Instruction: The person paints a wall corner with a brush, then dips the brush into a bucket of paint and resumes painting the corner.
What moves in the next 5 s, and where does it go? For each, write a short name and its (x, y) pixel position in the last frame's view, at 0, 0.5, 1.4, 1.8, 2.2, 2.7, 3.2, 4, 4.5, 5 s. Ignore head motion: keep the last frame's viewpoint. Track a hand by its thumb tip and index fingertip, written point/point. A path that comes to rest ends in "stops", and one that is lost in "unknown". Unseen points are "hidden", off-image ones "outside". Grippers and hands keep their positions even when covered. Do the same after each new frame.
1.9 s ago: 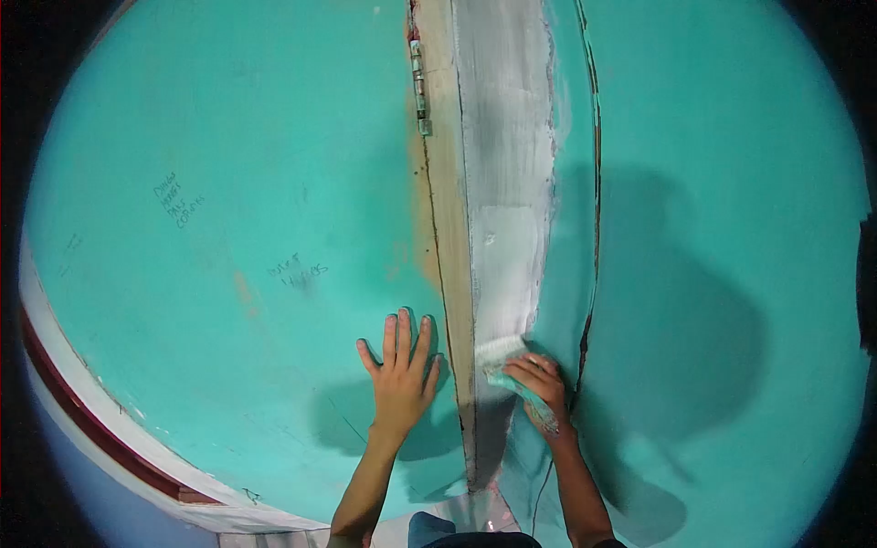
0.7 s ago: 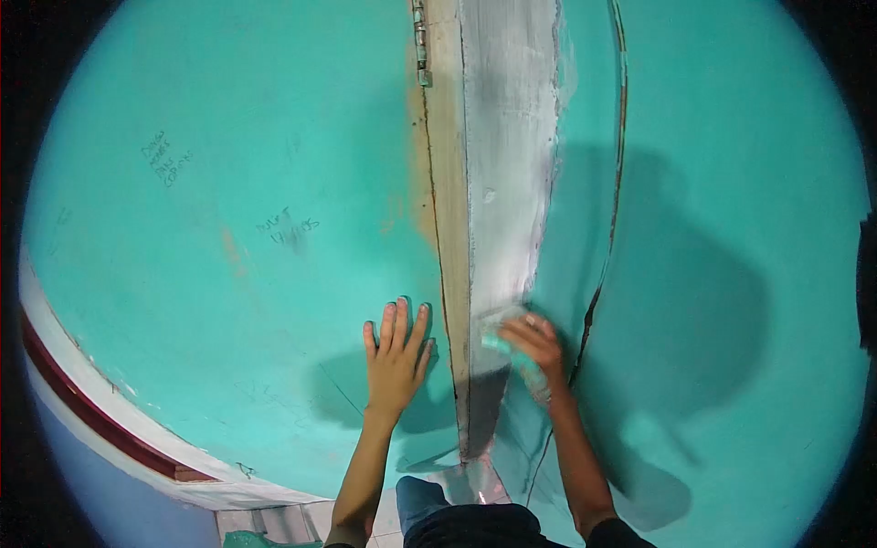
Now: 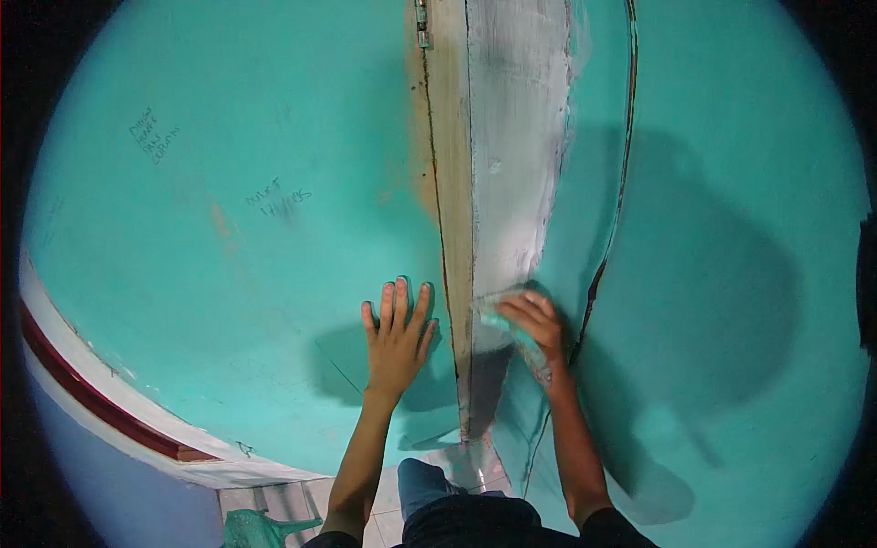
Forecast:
paint-stained turquoise paintbrush: (513, 329) (502, 383) (512, 351) (527, 267) (509, 370) (534, 213) (509, 358) (502, 398) (501, 374) (498, 382)
left hand: (432, 321)/(423, 284) (433, 344)/(430, 311) (435, 349)/(430, 315) (435, 307)/(428, 270) unknown
right hand: (507, 325)/(499, 305) (502, 388)/(495, 370) (512, 346)/(503, 328) (524, 264)/(522, 236) (504, 375)/(496, 357) (540, 212)/(531, 179) (509, 353)/(502, 340) (504, 402)/(493, 385) (499, 368)/(495, 355) (495, 379)/(491, 365)

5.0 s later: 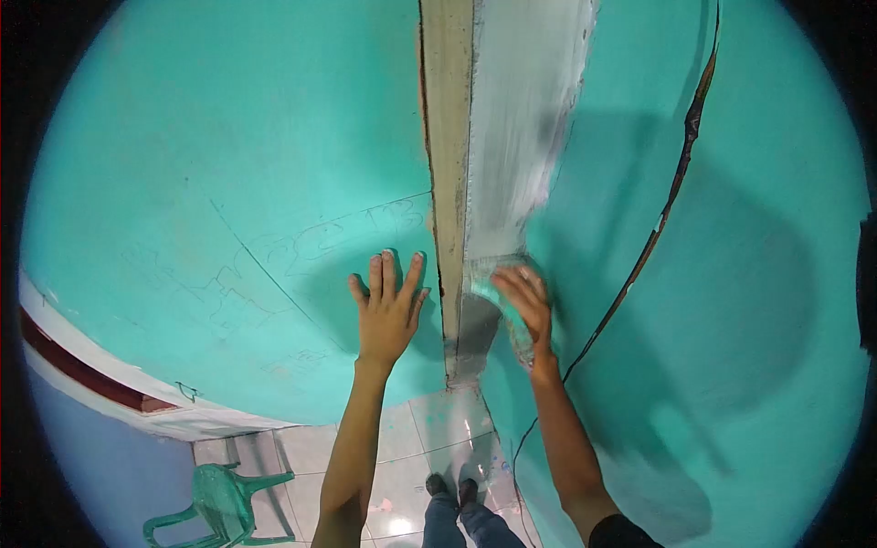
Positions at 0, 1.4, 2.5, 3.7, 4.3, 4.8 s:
paint-stained turquoise paintbrush: (503, 301) (528, 212) hidden (531, 174) (506, 283) (505, 287)
right hand: (498, 297)/(493, 275) (522, 198)/(508, 168) unknown

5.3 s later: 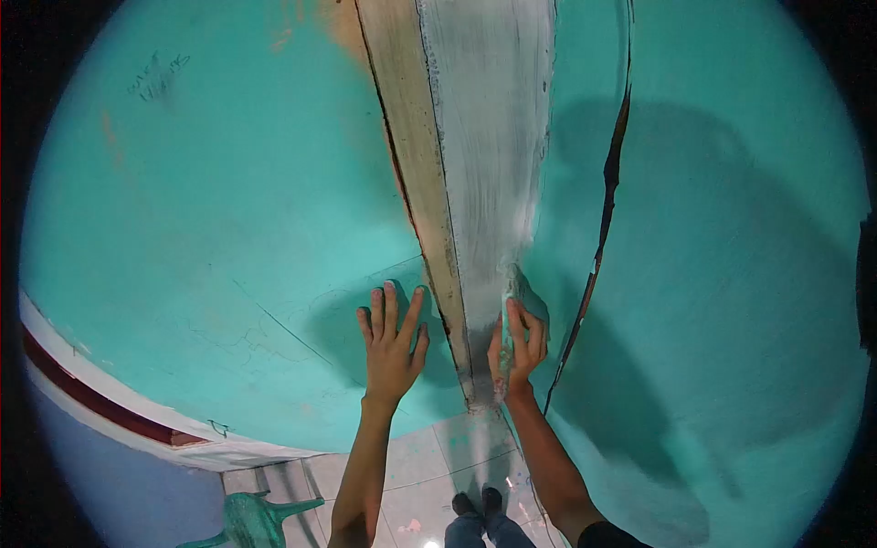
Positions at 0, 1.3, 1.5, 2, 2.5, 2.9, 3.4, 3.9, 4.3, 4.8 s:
paint-stained turquoise paintbrush: (508, 323) (501, 318) (498, 364) (503, 292) (497, 370) (491, 264) (479, 301) (480, 205) (491, 335) (489, 250)
left hand: (420, 327)/(416, 288) (418, 332)/(414, 296) (416, 333)/(413, 297) (415, 336)/(412, 299) (416, 345)/(413, 311) (366, 301)/(359, 253) (336, 221)/(325, 175) (333, 221)/(326, 175) (338, 224)/(329, 178) (352, 252)/(337, 211)
right hand: (505, 315)/(505, 293) (498, 313)/(492, 299) (499, 363)/(487, 352) (496, 294)/(493, 272) (497, 366)/(484, 352) (481, 259)/(469, 229) (476, 296)/(464, 272) (486, 202)/(458, 157) (489, 326)/(484, 303) (478, 247)/(474, 215)

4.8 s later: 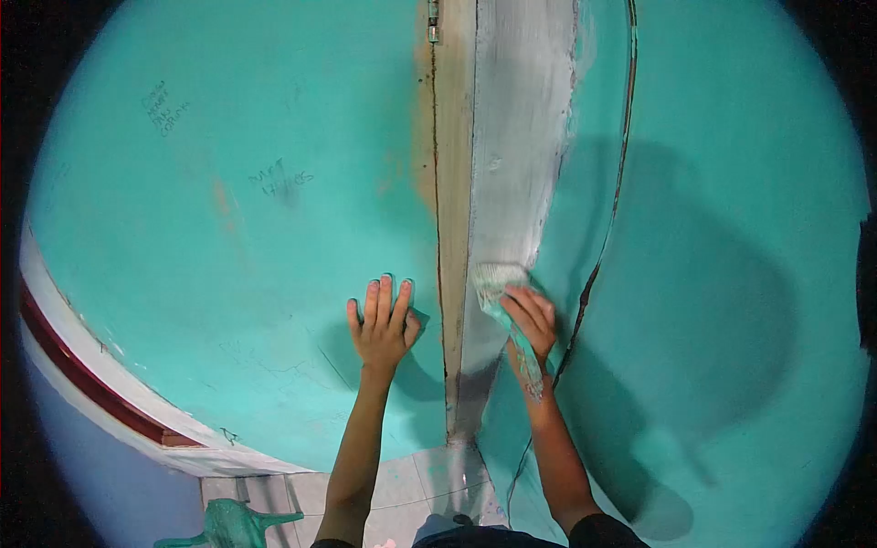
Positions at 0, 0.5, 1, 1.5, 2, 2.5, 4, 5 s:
paint-stained turquoise paintbrush: (508, 318) (501, 347) (486, 377) (478, 401) (478, 425) (480, 397) (481, 399) (482, 406)
left hand: (406, 306)/(402, 276) (403, 308)/(402, 278) (405, 345)/(405, 320) (428, 397)/(422, 382) (428, 407)/(422, 393) (428, 408)/(424, 395) (425, 401)/(422, 389) (427, 409)/(427, 396)
right hand: (501, 315)/(502, 295) (496, 339)/(491, 325) (488, 370)/(483, 363) (478, 399)/(477, 390) (475, 428)/(475, 414) (477, 397)/(477, 384) (480, 393)/(478, 383) (481, 401)/(477, 393)

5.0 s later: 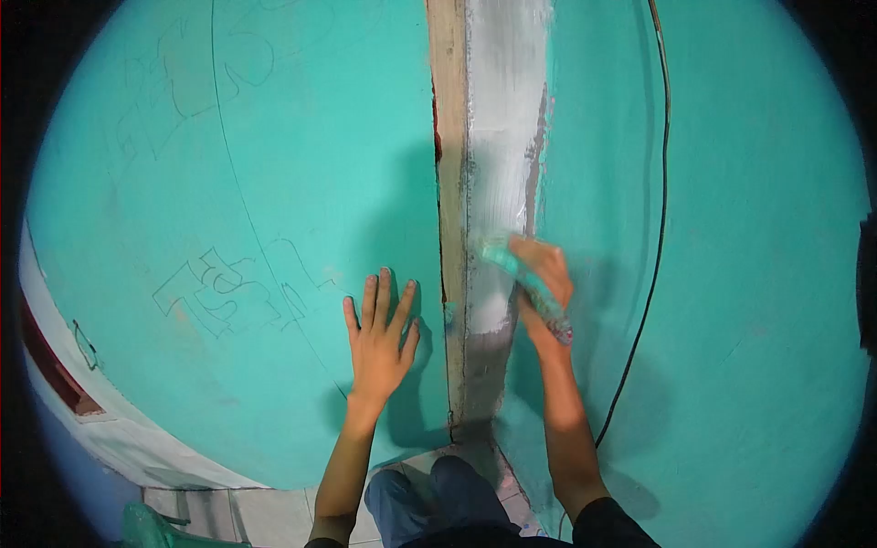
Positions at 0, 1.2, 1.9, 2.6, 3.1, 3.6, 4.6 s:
paint-stained turquoise paintbrush: (523, 277) (495, 199) hidden hidden hidden hidden hidden
left hand: (412, 319)/(411, 279) (212, 214)/(225, 105) unknown
right hand: (520, 270)/(512, 243) (475, 197)/(460, 135) unknown

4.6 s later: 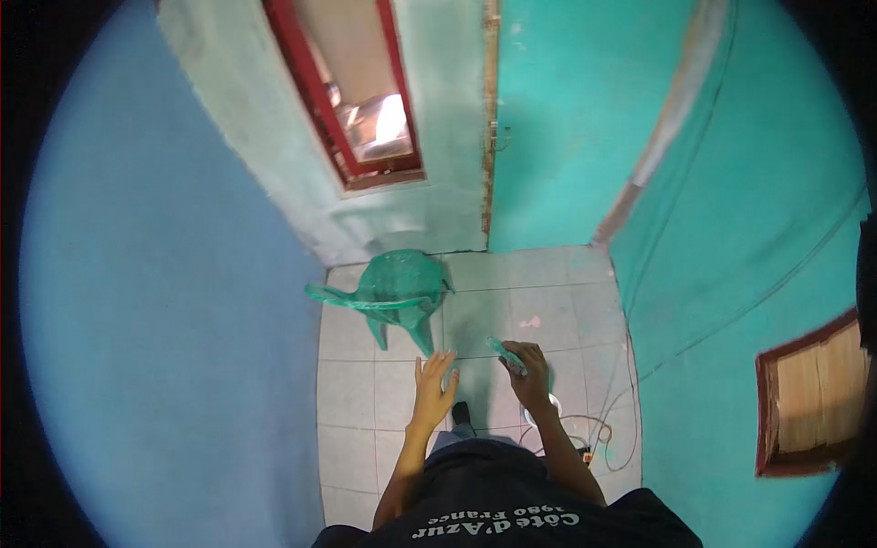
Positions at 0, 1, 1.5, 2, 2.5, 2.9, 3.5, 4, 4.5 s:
paint-stained turquoise paintbrush: (508, 356) (572, 488) (554, 442) (547, 425) (538, 421) stops
left hand: (456, 371)/(454, 351) (530, 473)/(541, 457) (520, 449)/(527, 437) (527, 419)/(531, 406) stops
right hand: (505, 359)/(504, 341) (571, 491)/(580, 481) (555, 448)/(557, 438) (545, 432)/(545, 425) (537, 430)/(536, 422) stops

